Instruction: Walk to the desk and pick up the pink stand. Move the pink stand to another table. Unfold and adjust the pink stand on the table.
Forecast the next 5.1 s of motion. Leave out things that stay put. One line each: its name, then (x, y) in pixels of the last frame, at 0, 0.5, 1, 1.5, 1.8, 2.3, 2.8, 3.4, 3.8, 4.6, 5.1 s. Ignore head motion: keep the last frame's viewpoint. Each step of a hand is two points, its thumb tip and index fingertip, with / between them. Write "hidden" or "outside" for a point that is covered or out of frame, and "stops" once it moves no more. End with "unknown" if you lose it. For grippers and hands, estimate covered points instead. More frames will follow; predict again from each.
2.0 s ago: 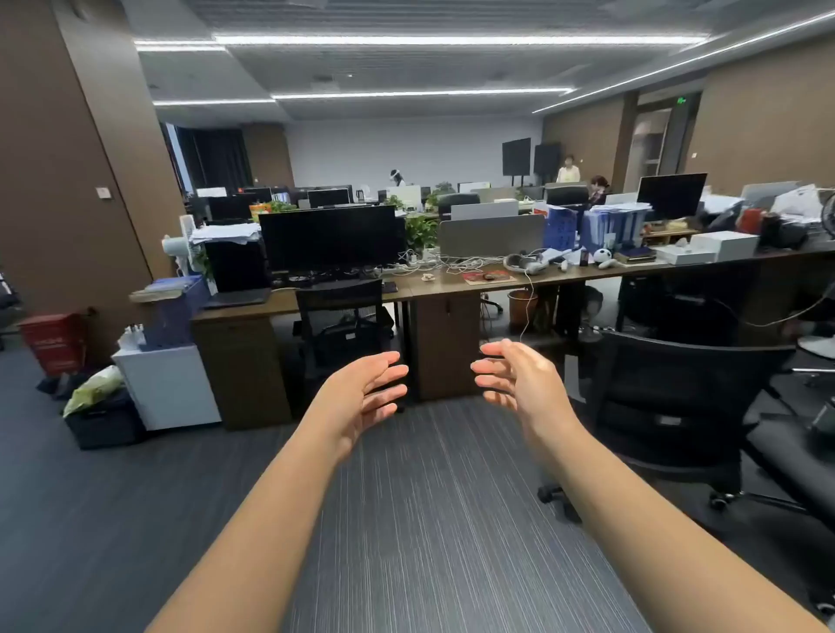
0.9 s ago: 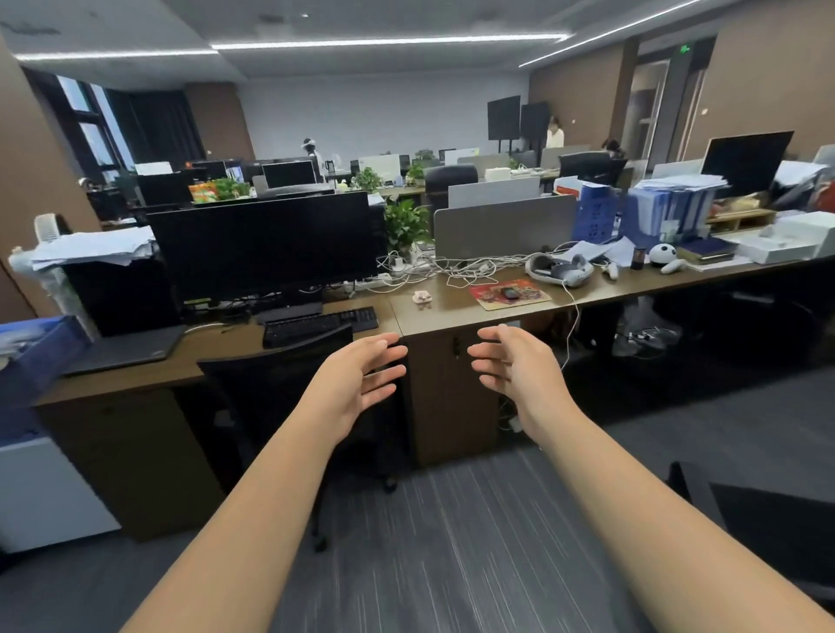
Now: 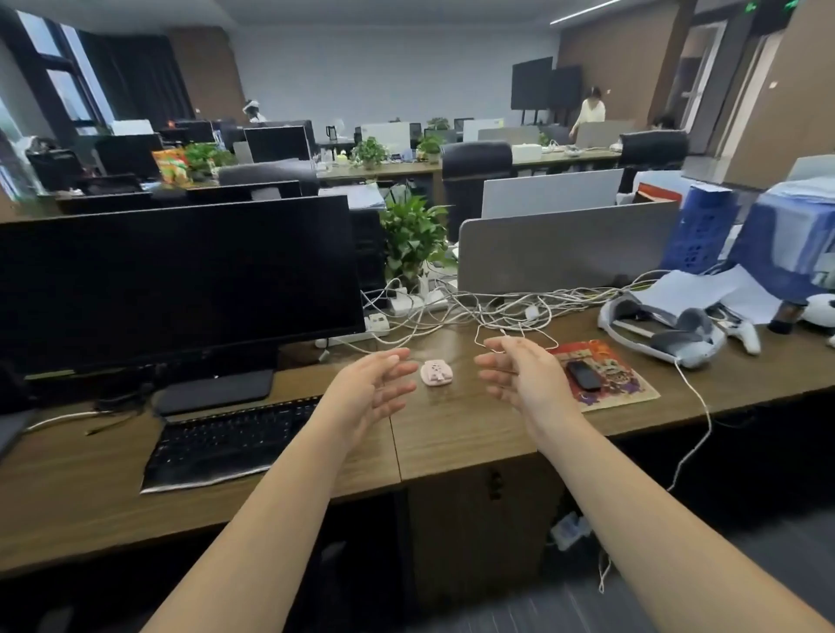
pink folding phone stand: (437, 373) (437, 373) (437, 373) (438, 371) (431, 358) (375, 306) (158, 433) outside outside outside (29, 471)
left hand: (395, 356)/(411, 349) (410, 305)/(419, 305) (422, 358)/(420, 360) (431, 366)/(421, 369) (423, 354)/(417, 357) (357, 306)/(352, 306) (116, 436)/(107, 438) outside outside outside (16, 467)/(20, 466)
right hand: (506, 341)/(485, 344) (468, 293)/(458, 293) (451, 351)/(449, 354) (445, 364)/(445, 364) (437, 349)/(441, 348) (374, 296)/(375, 296) (158, 407)/(160, 409) outside outside outside (48, 459)/(64, 457)

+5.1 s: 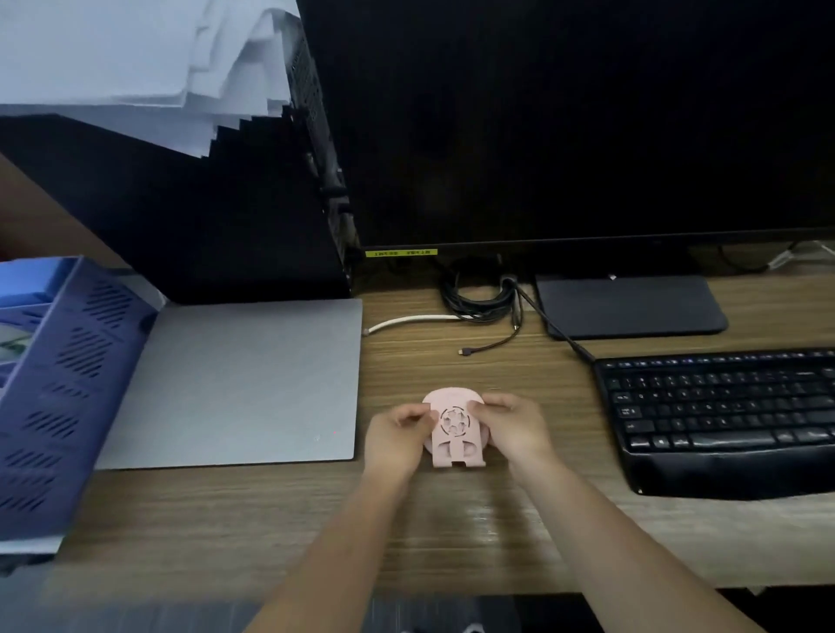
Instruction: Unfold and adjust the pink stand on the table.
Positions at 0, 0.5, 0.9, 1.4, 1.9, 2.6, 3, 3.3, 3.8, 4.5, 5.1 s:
pink folding phone stand: (455, 427) (458, 425) (457, 425) (457, 425) (457, 425) (458, 423) (459, 419) (460, 416) (461, 418) (460, 395) (461, 395)
left hand: (433, 416)/(435, 414) (436, 410)/(436, 409) (428, 405)/(423, 383) (453, 443)/(445, 387) (451, 447)/(445, 398) (452, 444)/(447, 394) (455, 443)/(448, 394) (458, 443)/(447, 394) (452, 440)/(448, 400) (458, 441)/(449, 397) (459, 443)/(449, 400)
right hand: (469, 407)/(474, 400) (472, 405)/(476, 400) (471, 399)/(477, 395) (464, 411)/(467, 410) (464, 420)/(469, 414) (457, 415)/(468, 411) (456, 413)/(459, 411) (455, 411)/(456, 404) (464, 412)/(461, 401) (454, 402)/(449, 384) (463, 369)/(452, 364)

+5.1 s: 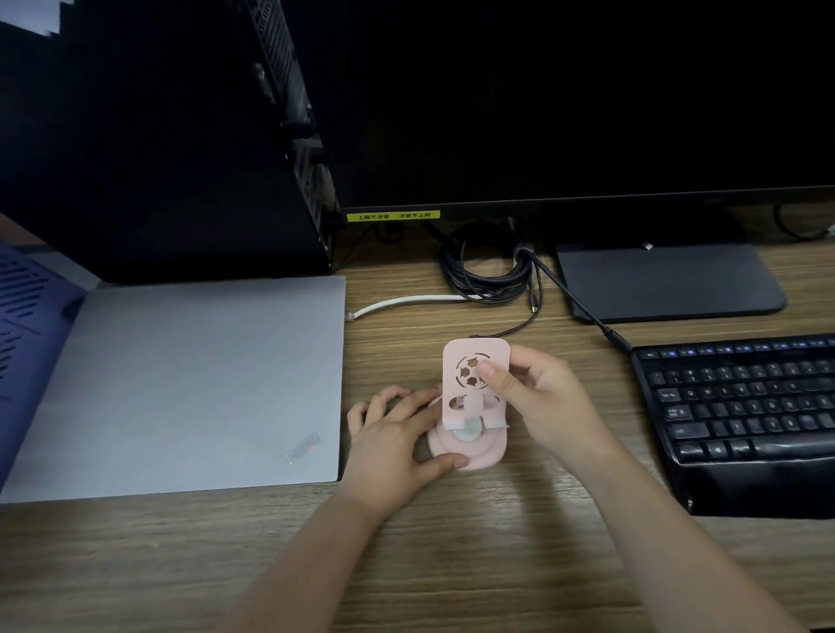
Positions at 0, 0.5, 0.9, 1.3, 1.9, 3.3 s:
pink folding phone stand: (474, 399) (475, 422) (474, 418) (473, 417) (474, 415) (477, 478)
left hand: (470, 458)/(455, 401) (467, 456)/(455, 400) (468, 456)/(454, 401) (469, 456)/(452, 400) (469, 454)/(451, 393) (475, 541)/(459, 454)
right hand: (478, 369)/(464, 363) (484, 407)/(467, 400) (479, 396)/(463, 395) (477, 393)/(461, 392) (508, 388)/(490, 384) (498, 500)/(475, 483)

